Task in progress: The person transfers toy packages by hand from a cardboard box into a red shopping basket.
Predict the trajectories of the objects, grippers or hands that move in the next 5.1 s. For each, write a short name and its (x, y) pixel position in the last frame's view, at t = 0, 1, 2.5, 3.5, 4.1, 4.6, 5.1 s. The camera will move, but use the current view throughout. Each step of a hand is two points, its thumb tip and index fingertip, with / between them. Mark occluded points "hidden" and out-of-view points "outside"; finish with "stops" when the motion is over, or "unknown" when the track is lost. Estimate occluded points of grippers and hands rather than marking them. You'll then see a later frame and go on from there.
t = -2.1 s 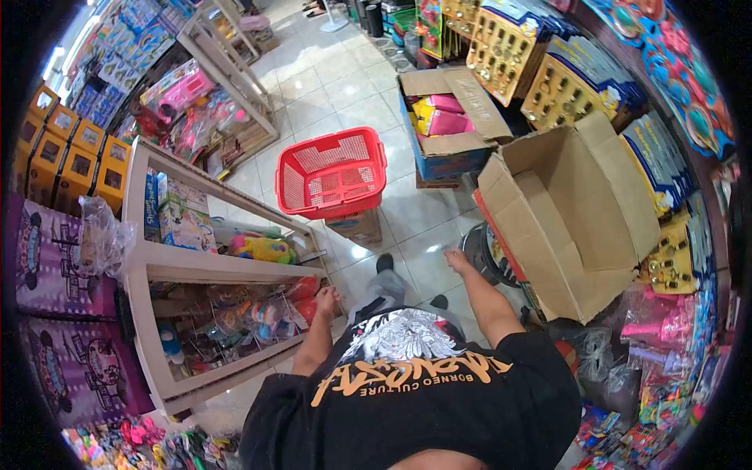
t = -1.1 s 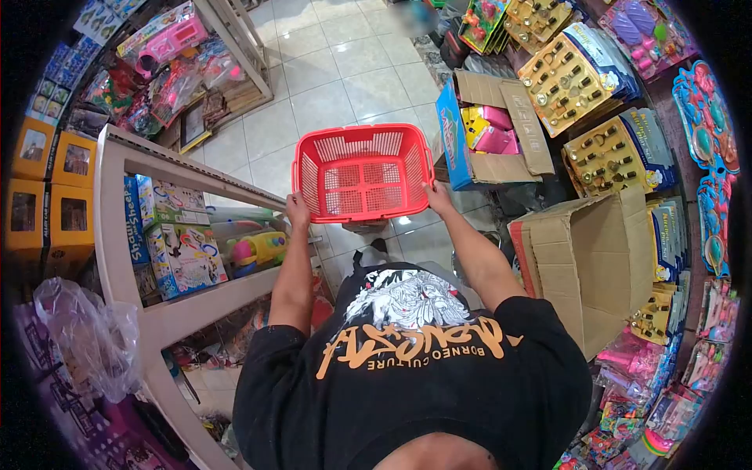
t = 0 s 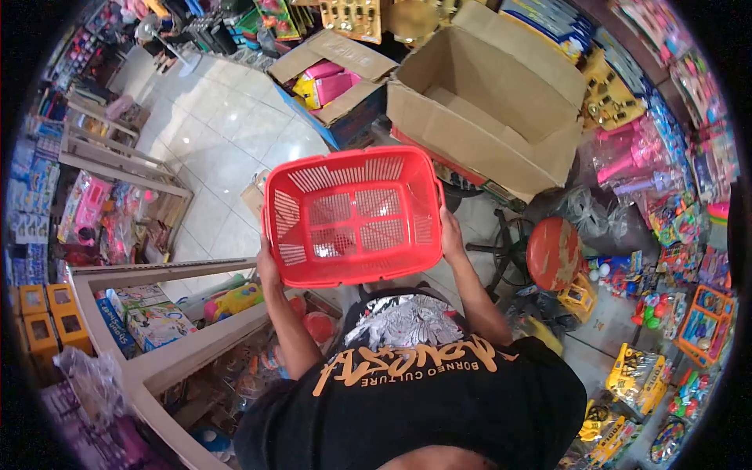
red plastic shopping basket: (354, 217) (538, 295) (591, 254) stops
left hand: (261, 235)/(280, 231) (501, 254)/(499, 254) (566, 217)/(555, 205) (487, 257)/(477, 258) (396, 275)/(390, 276) (393, 181)/(388, 182) (409, 84)/(381, 85)
right hand: (447, 208)/(433, 204) (562, 349)/(555, 343) (604, 295)/(592, 298) (523, 299)/(518, 302) (461, 275)/(460, 276) (547, 203)/(541, 202) (580, 113)/(584, 107)

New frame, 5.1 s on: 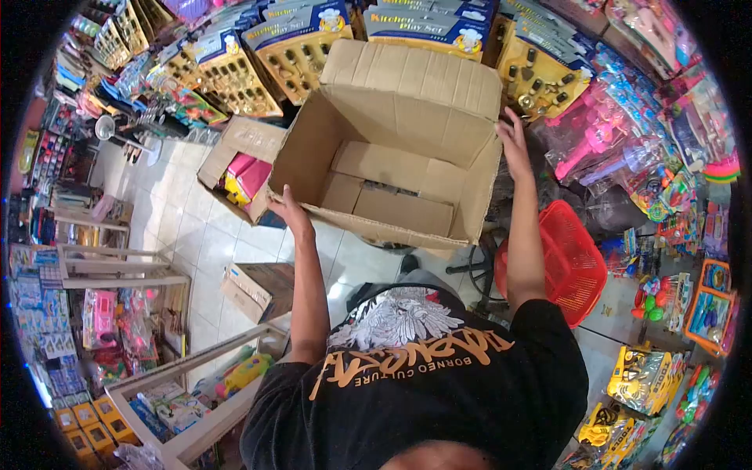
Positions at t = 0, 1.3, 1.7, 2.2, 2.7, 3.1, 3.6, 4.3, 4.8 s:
large empty brown cardboard box: (394, 153) (300, 262) (259, 304) (211, 299) (217, 296) stops
left hand: (286, 186)/(268, 189) (236, 322)/(223, 315) (208, 359)/(203, 359) (212, 350)/(202, 349) (215, 339)/(207, 337) (215, 346)/(218, 342) (277, 369)/(287, 362) (325, 331)/(331, 333) (278, 243)/(284, 245)
right hand: (497, 126)/(504, 111) (371, 209)/(371, 187) (280, 267)/(277, 254) (236, 276)/(234, 268) (236, 281)/(235, 274) (239, 288)/(243, 272) (334, 306)/(343, 300) (371, 288)/(376, 286) (318, 220)/(318, 222)

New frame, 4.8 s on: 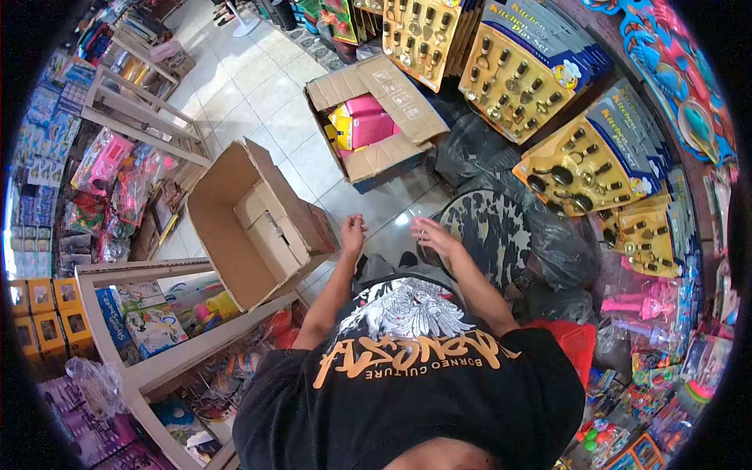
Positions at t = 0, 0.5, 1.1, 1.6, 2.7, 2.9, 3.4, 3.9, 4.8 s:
blue-sided cardboard box of toys: (374, 123) (374, 123) (370, 121) (366, 122) (411, 151) (452, 171) (520, 238) (514, 236) (524, 234)
left hand: (363, 216)/(366, 220) (322, 149)/(313, 150) (333, 142)/(331, 142) (324, 142)/(326, 143) (347, 168)/(352, 160) (387, 186)/(389, 173) (474, 259)/(470, 234) (492, 283)/(473, 254) (513, 188)/(536, 157)
right hand: (419, 222)/(414, 220) (448, 122)/(453, 123) (419, 136)/(427, 130) (408, 144)/(416, 127) (481, 186)/(492, 164) (522, 217)/(534, 197) (574, 284)/(581, 270) (582, 256)/(583, 247) (556, 284)/(581, 272)

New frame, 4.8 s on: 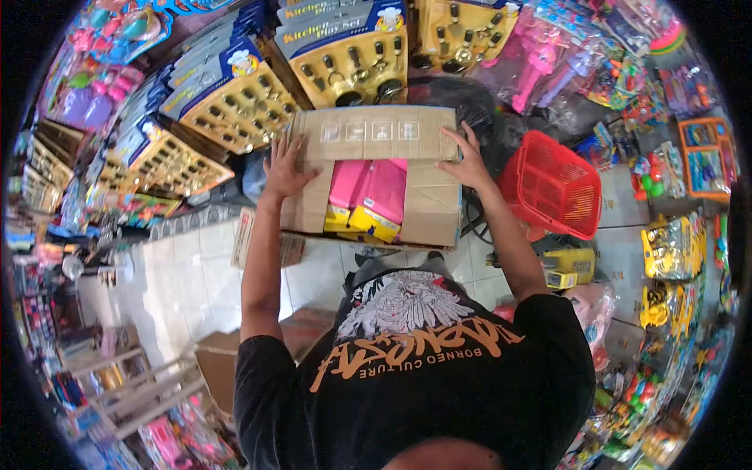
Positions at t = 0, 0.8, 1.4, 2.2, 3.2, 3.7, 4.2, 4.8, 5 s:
blue-sided cardboard box of toys: (370, 176) (390, 167) (397, 175) (384, 159) (362, 151) (374, 159) (376, 157) (376, 157) (374, 163)
left hand: (317, 170)/(300, 133) (295, 98)/(295, 98) (303, 106)/(284, 99) (298, 109)/(289, 106) (431, 190)/(413, 166) (480, 230)/(478, 200) (470, 239)/(475, 218) (311, 231)/(281, 199) (313, 241)/(279, 207)
right hand: (441, 166)/(443, 132) (436, 84)/(450, 77) (431, 131)/(447, 106) (440, 139)/(449, 109) (448, 214)/(463, 187) (467, 236)/(469, 217) (488, 245)/(484, 237) (378, 202)/(376, 186) (317, 221)/(325, 193)

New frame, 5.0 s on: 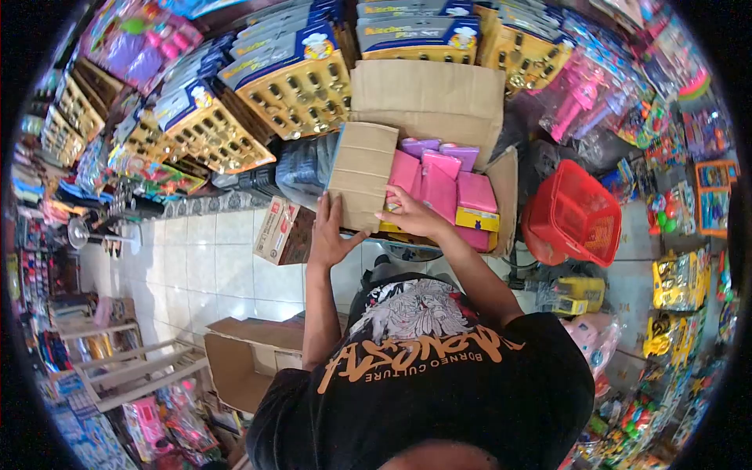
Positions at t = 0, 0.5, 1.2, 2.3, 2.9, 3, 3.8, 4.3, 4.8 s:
pink and purple toy phone package: hidden (381, 179) (387, 174) (458, 199) (390, 179) (376, 179) (370, 157) (400, 168) (384, 156)
pink and purple toy phone package: hidden hidden (438, 196) (438, 196) (438, 196) (436, 202) (447, 201) (443, 209) (431, 177)
left hand: (367, 234)/(337, 195) (320, 208)/(321, 197) (282, 198)/(268, 198) (445, 197)/(441, 184) (371, 181)/(370, 182) (358, 175)/(359, 177) (366, 156)/(362, 155) (397, 186)/(396, 164) (397, 188)/(395, 161)
right hand: (379, 214)/(386, 188) (347, 191)/(344, 176) (385, 204)/(393, 171) (511, 184)/(482, 179) (449, 195)/(455, 178) (435, 218)/(446, 181) (440, 199)/(454, 193) (465, 159)/(447, 168) (462, 167)/(458, 159)

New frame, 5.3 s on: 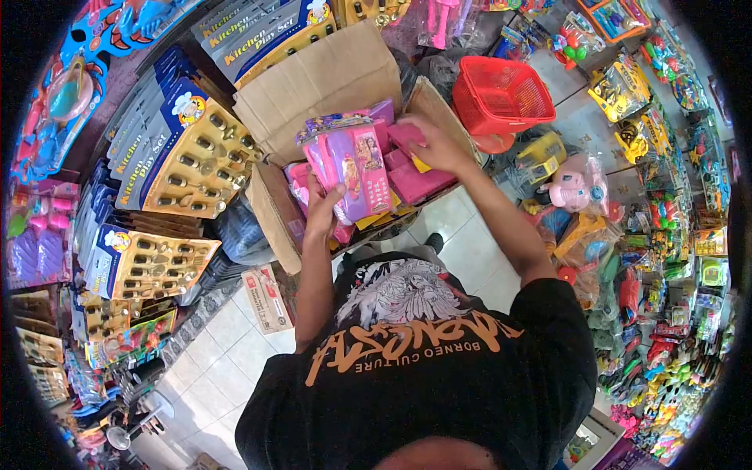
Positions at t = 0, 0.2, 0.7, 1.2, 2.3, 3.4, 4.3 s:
pink and purple toy phone package: (320, 162) (311, 163) (305, 159) (267, 171) (362, 132) (555, 171) (544, 104)
pink and purple toy phone package: (355, 168) (349, 168) (342, 167) (302, 168) (397, 154) (561, 178) (550, 111)
pink and purple toy phone package: (409, 141) (415, 142) (419, 140) (379, 144) (465, 157) (553, 195) (548, 133)
left hand: (344, 186)/(326, 164) (334, 187)/(320, 167) (325, 186)/(315, 167) (288, 192)/(277, 171) (385, 173)/(366, 148) (568, 192)/(551, 169) (559, 119)/(539, 98)
right hand: (408, 146)/(401, 120) (444, 169)/(431, 137) (444, 130)/(437, 127) (388, 112)/(388, 108) (502, 143)/(486, 135) (589, 192)/(580, 185) (578, 119)/(571, 117)

